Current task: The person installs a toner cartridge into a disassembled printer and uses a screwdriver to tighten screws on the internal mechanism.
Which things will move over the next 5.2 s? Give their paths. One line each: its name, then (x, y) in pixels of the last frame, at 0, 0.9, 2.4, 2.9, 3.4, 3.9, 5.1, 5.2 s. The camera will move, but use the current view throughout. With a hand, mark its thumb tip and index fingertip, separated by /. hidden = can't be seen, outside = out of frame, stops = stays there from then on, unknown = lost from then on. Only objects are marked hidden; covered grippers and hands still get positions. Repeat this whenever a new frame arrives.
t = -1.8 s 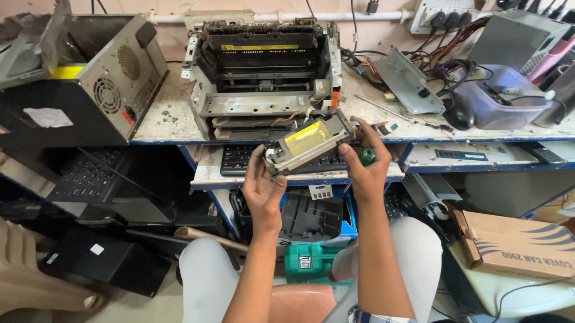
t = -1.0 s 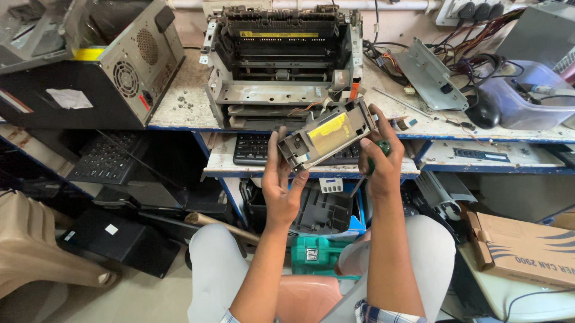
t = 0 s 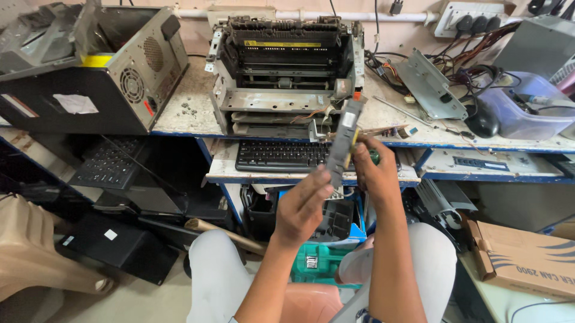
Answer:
grey printer cartridge unit with yellow label: (344, 142) (353, 146) (250, 92) (268, 98) (268, 98) (274, 92) stops
green-handled screwdriver: (373, 157) (374, 160) (273, 92) (299, 73) (393, 102) (376, 105) (367, 112) (367, 113)
left hand: (322, 189)/(330, 184) (313, 247)/(312, 229) (310, 276)/(308, 263) (309, 273)/(304, 264) (295, 206)/(296, 197) (265, 111)/(266, 75) (263, 107)/(268, 80) (262, 108)/(268, 80)
right hand: (357, 143)/(350, 141) (350, 157)/(364, 134) (266, 106)/(254, 88) (275, 79)/(273, 57) (365, 92)/(375, 89) (352, 98)/(356, 95) stops

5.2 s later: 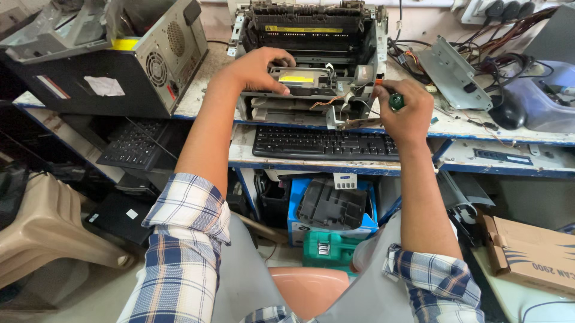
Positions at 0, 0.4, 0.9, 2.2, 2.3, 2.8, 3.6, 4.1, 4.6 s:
green-handled screwdriver: (396, 102) (396, 101) (405, 107) (406, 111) stops
left hand: (285, 95)/(293, 66) (284, 93)/(287, 62) (296, 80)/(285, 56) (291, 46)/(278, 72) (291, 47)/(279, 70) (293, 49)/(286, 63) (294, 50)/(285, 66) stops
right hand: (377, 87)/(381, 85) (378, 88)/(383, 86) (373, 108)/(385, 97) (390, 101)/(392, 95) (387, 101)/(392, 96) (384, 101)/(388, 99) (380, 103)/(385, 101) (374, 111)/(379, 106) (374, 108)/(383, 103)

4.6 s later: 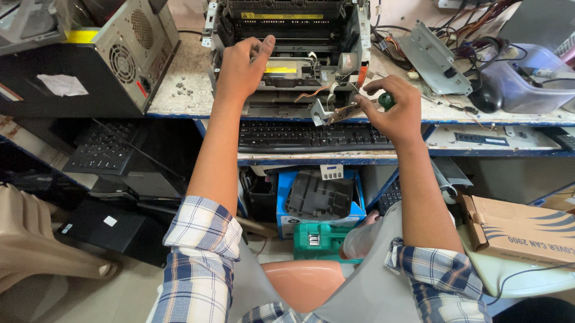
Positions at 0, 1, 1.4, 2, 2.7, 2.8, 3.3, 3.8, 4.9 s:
right hand: (358, 97)/(367, 91) (365, 94)/(371, 90) (372, 93)/(376, 93) (368, 94)/(373, 91) (362, 94)/(372, 92) (358, 97)/(368, 94) (365, 94)/(374, 91) stops

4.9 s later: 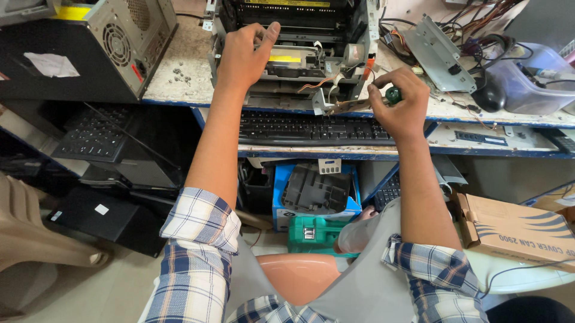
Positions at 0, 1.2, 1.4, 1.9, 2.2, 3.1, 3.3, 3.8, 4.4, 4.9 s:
green-handled screwdriver: (393, 95) (392, 95) (393, 94) (390, 89) (381, 82) (375, 78) (377, 77) (382, 77) (378, 79) (376, 78)
right hand: (373, 87)/(378, 87) (372, 86)/(376, 86) (373, 86)/(377, 86) (377, 71)/(381, 59) (377, 61)/(378, 50) (369, 63)/(370, 55) (371, 60)/(373, 51) (375, 59)/(377, 50) (371, 65)/(373, 60) (367, 65)/(370, 59)

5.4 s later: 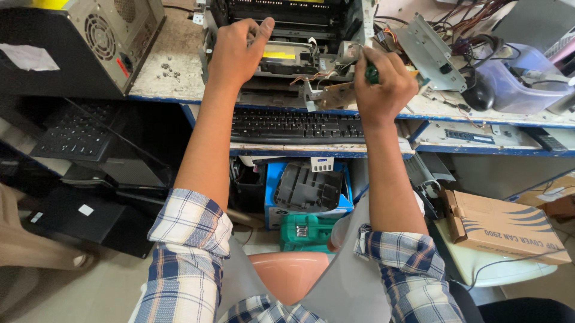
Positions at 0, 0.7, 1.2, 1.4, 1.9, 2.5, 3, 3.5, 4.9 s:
right hand: (363, 53)/(367, 49) (358, 69)/(361, 66) (357, 74)/(359, 70) (357, 73)/(361, 68) (363, 53)/(367, 47) (357, 56)/(360, 51) (359, 61)/(364, 55) stops

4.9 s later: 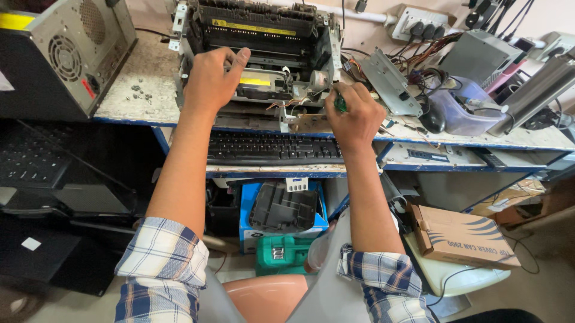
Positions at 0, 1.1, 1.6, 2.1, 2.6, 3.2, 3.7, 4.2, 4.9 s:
right hand: (334, 91)/(335, 88) (333, 91)/(335, 87) (336, 90)/(338, 89) (335, 81)/(338, 75) (328, 88)/(330, 82) stops

